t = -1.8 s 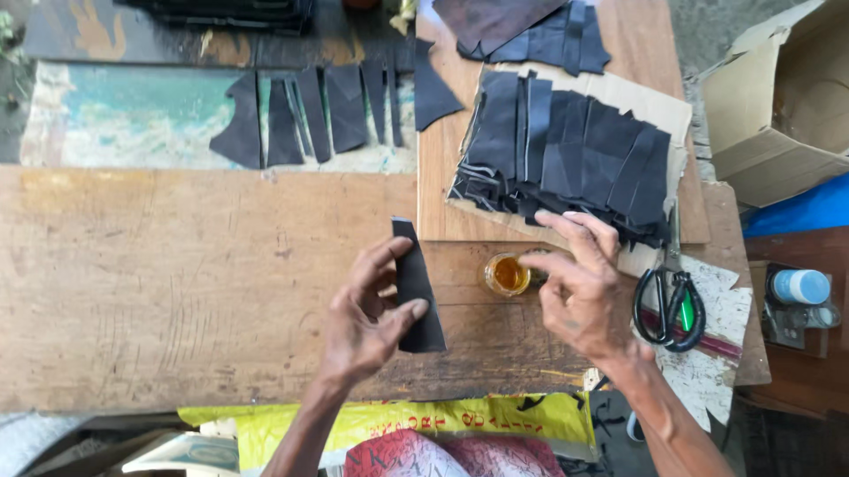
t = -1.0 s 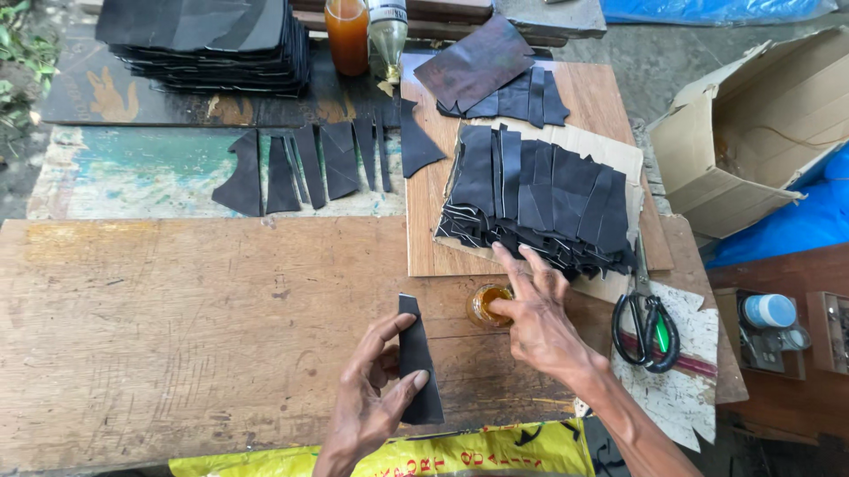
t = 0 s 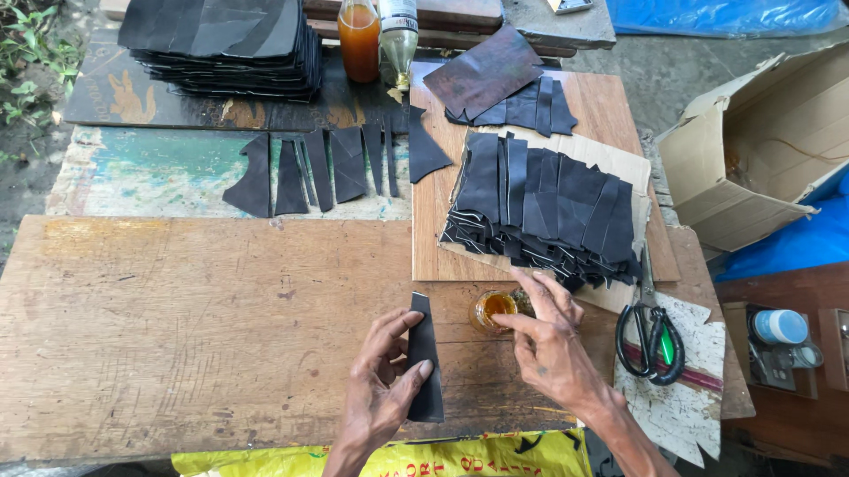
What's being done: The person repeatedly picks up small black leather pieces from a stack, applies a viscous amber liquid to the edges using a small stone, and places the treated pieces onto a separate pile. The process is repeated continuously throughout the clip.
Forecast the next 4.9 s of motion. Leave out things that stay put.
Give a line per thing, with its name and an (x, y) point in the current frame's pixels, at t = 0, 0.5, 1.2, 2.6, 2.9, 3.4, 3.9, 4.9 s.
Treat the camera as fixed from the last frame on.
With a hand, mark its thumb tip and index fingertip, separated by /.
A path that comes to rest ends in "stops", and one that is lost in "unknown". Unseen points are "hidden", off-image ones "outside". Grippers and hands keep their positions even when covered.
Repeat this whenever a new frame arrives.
tapered black leather piece: (423, 358) (436, 348) (470, 360) (465, 348) (466, 350) (471, 355) (466, 347) (451, 337)
left hand: (429, 365)/(421, 318) (438, 358)/(431, 305) (478, 381)/(468, 304) (472, 365)/(460, 289) (474, 366)/(461, 289) (477, 375)/(469, 297) (473, 363)/(460, 287) (462, 359)/(444, 286)
right hand: (522, 344)/(497, 322) (523, 350)/(500, 333) (494, 341)/(489, 291) (496, 372)/(482, 331) (496, 363)/(483, 323) (503, 352)/(489, 303) (492, 371)/(486, 331) (535, 337)/(514, 338)

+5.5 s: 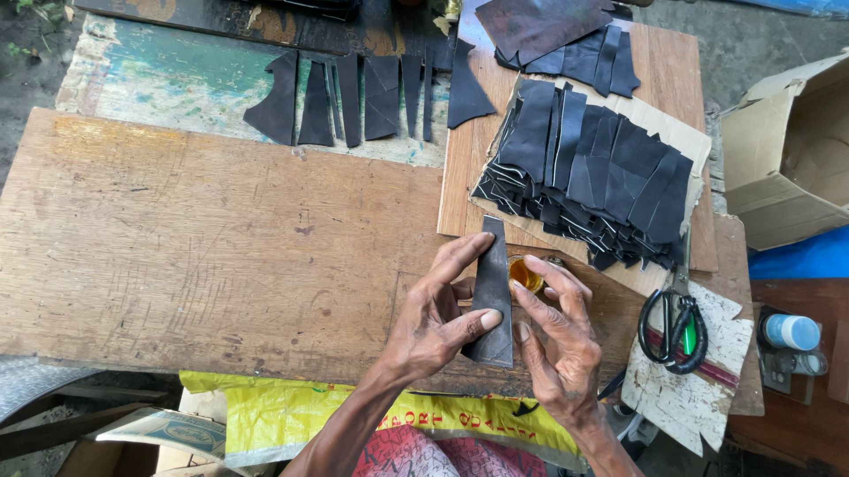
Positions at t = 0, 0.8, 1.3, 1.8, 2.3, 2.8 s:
tapered black leather piece: (491, 293) (487, 288) (479, 271) (475, 266) (476, 267) (495, 293)
left hand: (502, 323)/(488, 237) (500, 318)/(483, 232) (498, 311)/(468, 215) (493, 305)/(460, 213) (493, 302)/(461, 212) (498, 335)/(483, 234)
right hand: (522, 324)/(513, 292) (530, 319)/(511, 304) (513, 347)/(508, 294) (532, 331)/(508, 318) (532, 340)/(515, 334) (552, 308)/(529, 291)

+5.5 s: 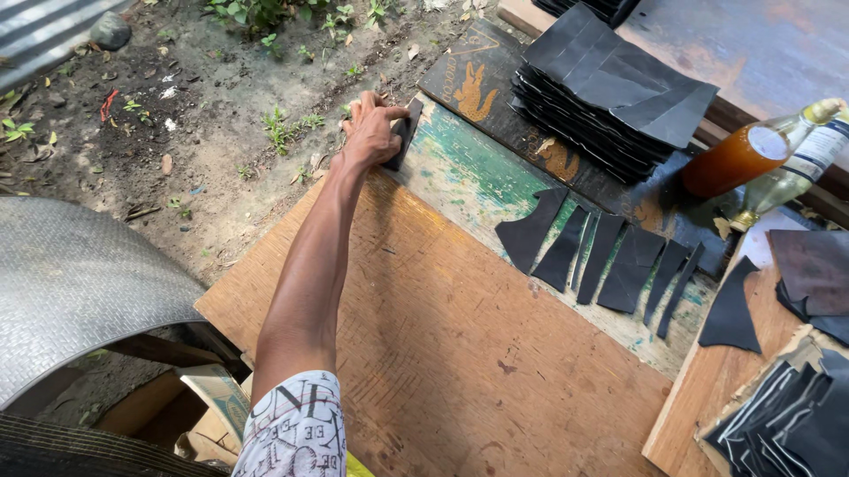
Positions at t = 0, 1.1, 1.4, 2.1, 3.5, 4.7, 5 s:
left hand: (385, 142)/(405, 116) (823, 419)/outside (832, 426)/outside (825, 393)/outside outside outside outside
right hand: (611, 459)/(613, 429) outside outside outside outside outside outside

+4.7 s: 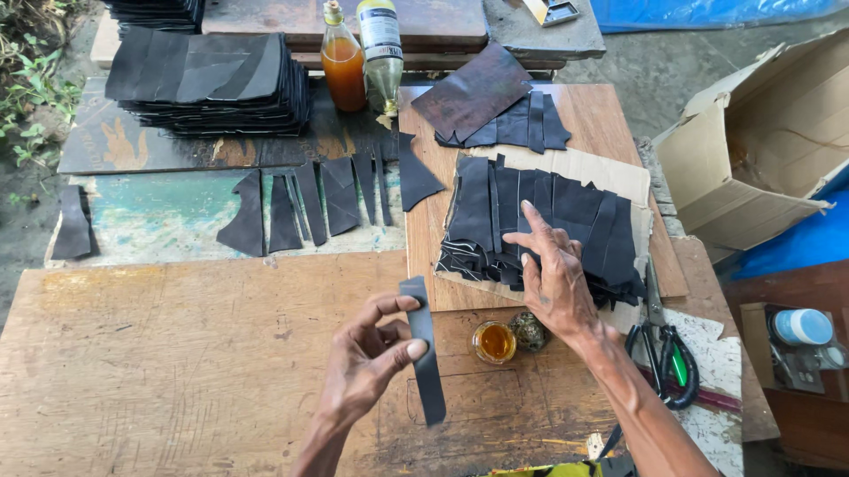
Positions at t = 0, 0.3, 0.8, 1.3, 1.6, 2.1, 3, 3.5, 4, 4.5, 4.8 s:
narrow black leather strip: (423, 351) (411, 373) (432, 261) (441, 262) (442, 263) (445, 263) (442, 262) (438, 260) (434, 292) (432, 360) (434, 371)
left hand: (424, 347)/(415, 299) (414, 372)/(408, 323) (445, 247)/(474, 179) (457, 247)/(472, 195) (455, 247)/(473, 193) (456, 248)/(472, 191) (452, 250)/(469, 195) (443, 249)/(475, 195) (435, 304)/(438, 279) (436, 357)/(446, 326) (440, 369)/(438, 326)
right hand: (525, 257)/(529, 203) (528, 249)/(523, 198) (531, 234)/(524, 177) (518, 241)/(519, 179) (502, 251)/(510, 183) (501, 248)/(504, 160) (499, 249)/(510, 162) (554, 231)/(565, 176) (543, 354)/(516, 324) (536, 368)/(506, 348) (544, 380)/(509, 364)

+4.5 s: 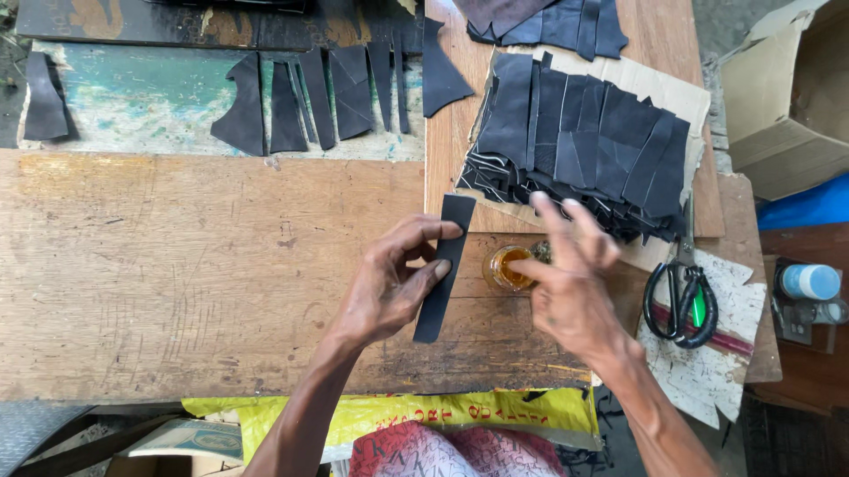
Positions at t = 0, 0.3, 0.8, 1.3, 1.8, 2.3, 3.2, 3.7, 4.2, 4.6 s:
narrow black leather strip: (444, 268) (446, 279) (464, 284) (463, 288) (506, 319) (498, 309) (503, 299) (498, 293) (483, 277) (500, 273)
left hand: (446, 267)/(462, 235) (449, 280)/(452, 236) (465, 292)/(466, 238) (467, 297)/(462, 235) (508, 343)/(503, 249) (500, 328)/(495, 241) (504, 320)/(499, 233) (500, 311)/(491, 227) (489, 318)/(476, 236) (507, 336)/(492, 228)
right hand: (544, 292)/(517, 269) (553, 303)/(520, 284) (541, 307)/(517, 283) (555, 320)/(526, 311) (530, 298)/(533, 242) (523, 313)/(518, 271) (527, 317)/(520, 280) (558, 311)/(530, 302) (553, 296)/(523, 288) (525, 312)/(525, 263)

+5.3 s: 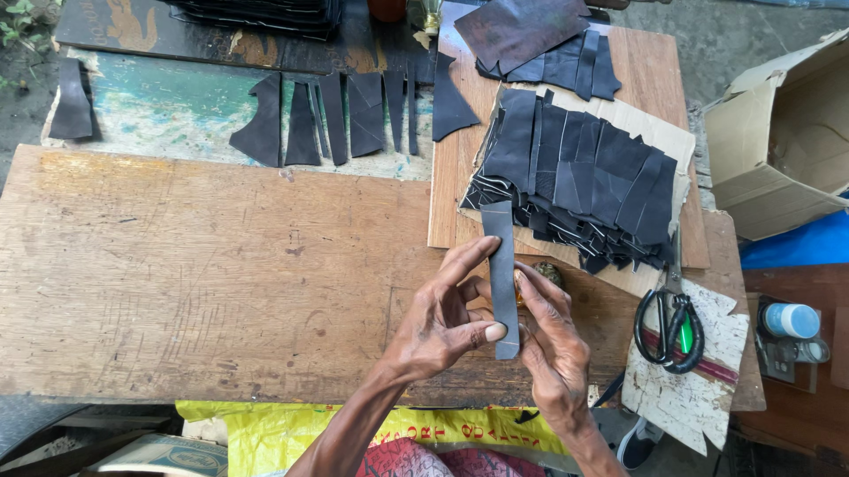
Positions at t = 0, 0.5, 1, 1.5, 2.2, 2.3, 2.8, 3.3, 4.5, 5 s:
narrow black leather strip: (503, 280) (491, 270) (479, 259) (496, 279) (498, 275) (496, 273) (505, 277) (479, 250) (410, 324) (478, 304)
left hand: (508, 337)/(495, 239) (500, 330)/(483, 232) (494, 322)/(467, 221) (498, 335)/(485, 233) (505, 337)/(490, 232) (504, 336)/(488, 232) (513, 338)/(497, 235) (501, 301)/(460, 212) (395, 333)/(407, 312) (477, 316)/(482, 280)
right hand: (518, 329)/(518, 282) (511, 337)/(509, 295) (526, 338)/(508, 320) (520, 326)/(512, 289) (541, 332)/(519, 307) (544, 333)/(519, 312) (529, 347)/(524, 269) (551, 339)/(524, 327) (530, 314)/(525, 298) (552, 326)/(537, 320)

